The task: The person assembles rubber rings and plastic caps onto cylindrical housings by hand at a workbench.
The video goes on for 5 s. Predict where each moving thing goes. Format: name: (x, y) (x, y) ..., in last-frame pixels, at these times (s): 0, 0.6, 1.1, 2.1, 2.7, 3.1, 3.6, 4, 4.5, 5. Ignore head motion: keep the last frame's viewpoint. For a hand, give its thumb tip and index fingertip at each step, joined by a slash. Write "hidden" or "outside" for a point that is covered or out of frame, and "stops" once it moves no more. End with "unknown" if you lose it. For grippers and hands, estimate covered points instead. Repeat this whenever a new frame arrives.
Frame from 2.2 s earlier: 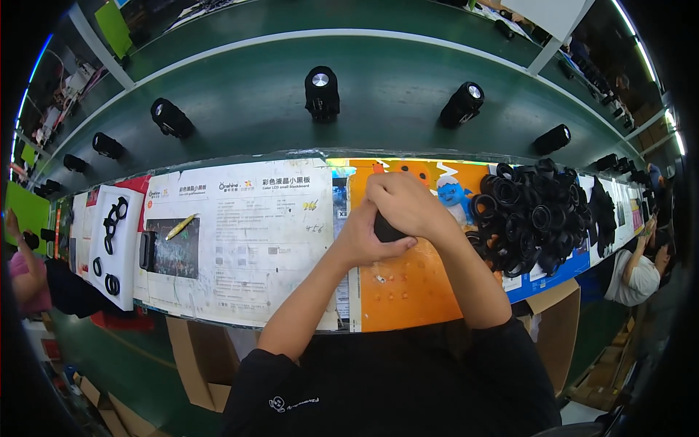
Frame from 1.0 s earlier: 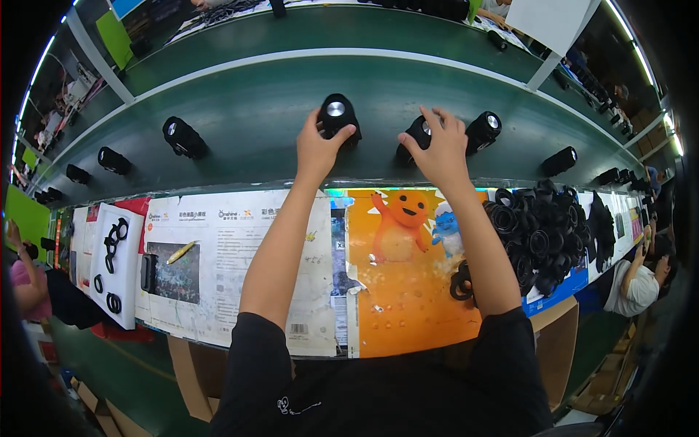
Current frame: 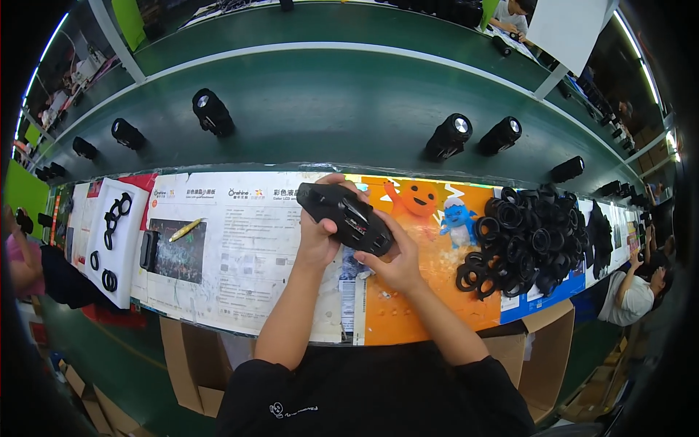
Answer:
black cylindrical speaker housing: (345, 219) (356, 218) (357, 218) (384, 215) (387, 216) (374, 215) (370, 216) (372, 218) (371, 219) (382, 228)
black rubber ring: hidden hidden hidden hidden (509, 196) (444, 196) (394, 230) (394, 239) (400, 227) (379, 188)
left hand: (334, 222)/(338, 178) (360, 230)/(361, 194) (368, 226)/(363, 193) (364, 212)/(363, 193) (349, 202)/(360, 183) (327, 183)/(363, 176) (352, 201)/(362, 181) (365, 214)/(368, 187) (377, 222)/(376, 202) (390, 234)/(382, 194)
right hand: (356, 257)/(373, 211) (364, 260)/(374, 215) (364, 259)/(376, 212) (465, 226)/(462, 215) (514, 203)/(521, 200) (454, 207)/(454, 194) (394, 232)/(400, 223) (411, 248)/(400, 235) (405, 245)/(404, 235) (392, 185)/(391, 188)

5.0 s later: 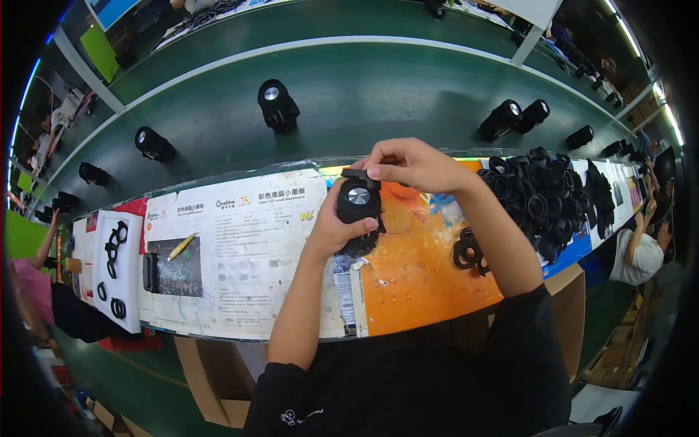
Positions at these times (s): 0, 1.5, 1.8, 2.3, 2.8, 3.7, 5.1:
black cylindrical speaker housing: (358, 215) (360, 215) (355, 221) (367, 221) (379, 217) (353, 100) (349, 100)
black cylindrical speaker housing: (278, 106) (278, 106) (278, 106) (278, 106) (278, 106) (268, 102) (302, 216)
black rubber ring: (359, 176) (352, 191) (345, 206) hidden hidden (363, 84) (350, 84)
left hand: (378, 221)/(366, 182) (383, 215)/(370, 183) (393, 223)/(376, 191) (402, 239)/(392, 204) (385, 244)/(361, 199) (289, 124)/(277, 103) (310, 210)/(320, 173)
right hand: (372, 171)/(373, 175) (399, 205)/(357, 196) (400, 220)/(354, 206) (348, 195)/(360, 203) (378, 154)/(367, 164) (355, 109)/(378, 80) (344, 253)/(351, 211)

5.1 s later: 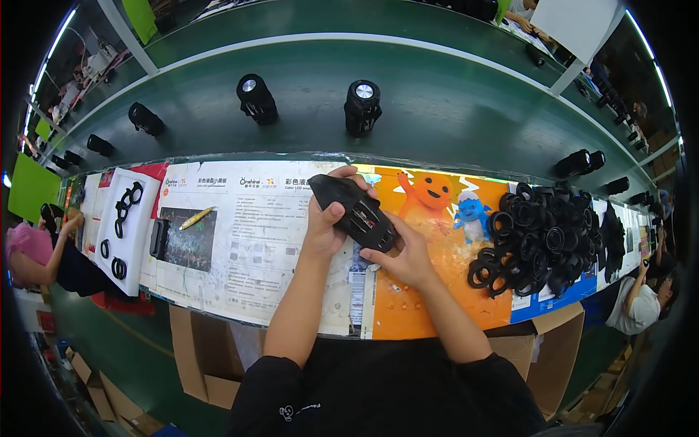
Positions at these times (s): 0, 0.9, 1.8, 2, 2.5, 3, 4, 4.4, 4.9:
black cylindrical speaker housing: (353, 213) (347, 207) (346, 204) (351, 201) (351, 202) (346, 207) (427, 216) (413, 219) (397, 220)
black rubber ring: hidden hidden hidden hidden hidden hidden hidden (511, 204) (439, 202)
left hand: (339, 205)/(352, 169) (313, 184)/(337, 163) (341, 218)/(345, 172) (345, 219)/(351, 173) (366, 226)/(368, 185) (362, 227)/(369, 190) (365, 209)/(366, 185) (350, 199)/(370, 180) (370, 216)/(376, 188)
right hand: (362, 253)/(374, 212) (359, 254)/(374, 214) (356, 264)/(365, 222) (358, 262)/(367, 220) (363, 263)/(370, 229) (364, 262)/(370, 234) (474, 231)/(470, 219) (515, 205)/(517, 191) (450, 209)/(456, 201)

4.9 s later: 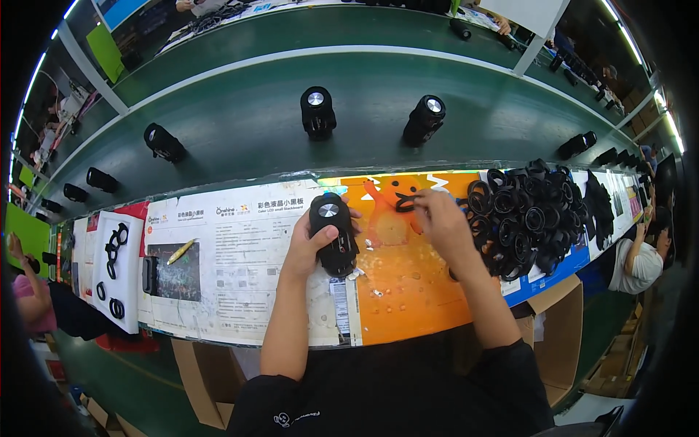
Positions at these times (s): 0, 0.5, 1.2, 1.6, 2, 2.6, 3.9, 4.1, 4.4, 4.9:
black cylindrical speaker housing: (333, 234) (336, 239) (335, 244) (332, 247) (328, 247) (347, 244) (353, 257) (360, 250) (357, 203) (344, 115)
black cylindrical speaker housing: (318, 113) (318, 113) (318, 113) (318, 113) (318, 113) (318, 113) (318, 113) (318, 113) (318, 113) (425, 103)
black rubber ring: (407, 203) (384, 216) (324, 219) (318, 225) (311, 229) hidden (365, 237) (370, 234) (369, 166) (369, 130)
left hand: (337, 228)/(343, 199) (348, 236)/(343, 215) (362, 241)/(355, 211) (364, 241)/(354, 209) (361, 243)/(353, 201) (386, 254)/(369, 213) (356, 239)/(355, 225) (351, 243)/(357, 224) (340, 209)/(353, 197) (339, 125)/(328, 91)
right hand: (420, 208)/(424, 199) (396, 235)/(394, 218) (363, 218)/(358, 213) (368, 226)/(361, 218) (370, 231)/(334, 225) (338, 201)/(336, 207) (373, 183)/(348, 191) (379, 180)/(353, 191) (389, 135)/(391, 137) (407, 111)/(428, 82)

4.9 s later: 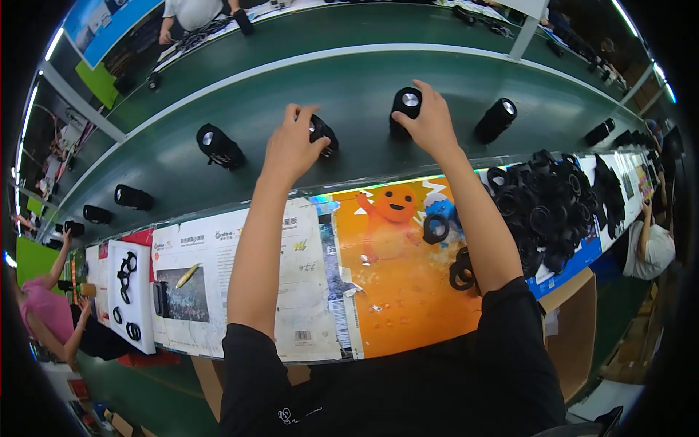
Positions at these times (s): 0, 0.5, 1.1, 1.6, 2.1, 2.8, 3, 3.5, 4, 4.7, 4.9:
black cylindrical speaker housing: (405, 113) (370, 190) (315, 230) (307, 233) (314, 237) (317, 235) (316, 236) (321, 237) (349, 240) stops
black rubber ring: (330, 166) (322, 125) (322, 125) (322, 125) (322, 125) hidden hidden hidden hidden hidden hidden
black rubber ring: (436, 228) (436, 228) (436, 228) (436, 228) (436, 228) (436, 228) (436, 228) (416, 229) (349, 212) (343, 225) (347, 226)
left hand: (325, 139)/(310, 106) (349, 179)/(343, 151) (305, 226)/(310, 201) (296, 230)/(298, 198) (316, 241)/(315, 208) (316, 232)/(317, 208) (308, 226)/(314, 207) (332, 229)/(330, 207) (367, 248)/(351, 207) (370, 244)/(357, 206) (374, 247)/(359, 205)
right hand: (395, 115)/(416, 82) (363, 200)/(385, 143) (329, 266)/(336, 218) (332, 269)/(338, 220) (336, 273)/(340, 226) (335, 269)/(339, 228) (350, 258)/(352, 230) (420, 239)/(426, 230) (367, 209)/(367, 209) (375, 237)/(348, 224) (381, 239)/(349, 229)

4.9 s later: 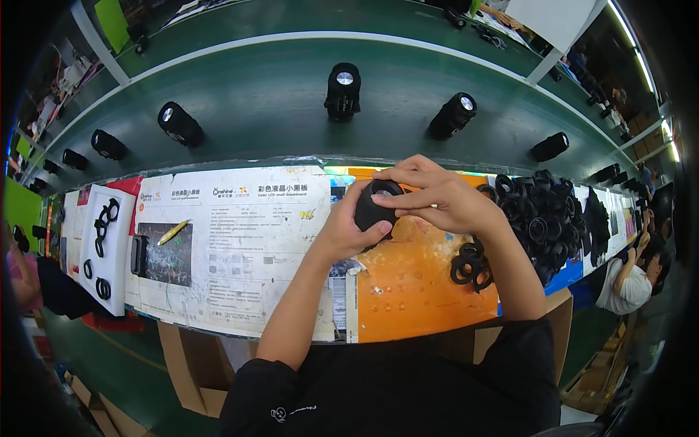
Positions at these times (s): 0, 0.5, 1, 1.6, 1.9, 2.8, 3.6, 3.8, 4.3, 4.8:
black cylindrical speaker housing: (376, 213) (381, 212) (406, 214) (410, 222) (378, 183) (378, 112) stops
black cylindrical speaker housing: (343, 92) (343, 92) (343, 92) (343, 92) (343, 92) (413, 140) (322, 202) (326, 202) (332, 207) (333, 210)
black rubber ring: (384, 193) (387, 200) (394, 186) (401, 174) (404, 167) (379, 95) stops
left hand: (393, 225)/(377, 182) (401, 228)/(383, 190) (413, 244)/(393, 200) (399, 248)/(385, 191) (352, 208)/(329, 178) (362, 143)/(346, 109) (328, 194)/(323, 162) (339, 203)/(334, 169) (349, 218)/(344, 184) (354, 219)/(347, 186)
right hand: (402, 217)/(375, 201) (400, 207)/(377, 186) (375, 191)/(370, 201) (376, 176)/(368, 192) (390, 121)/(398, 108) (388, 154)/(421, 104) (339, 247)/(356, 202) (341, 248)/(360, 204) stops

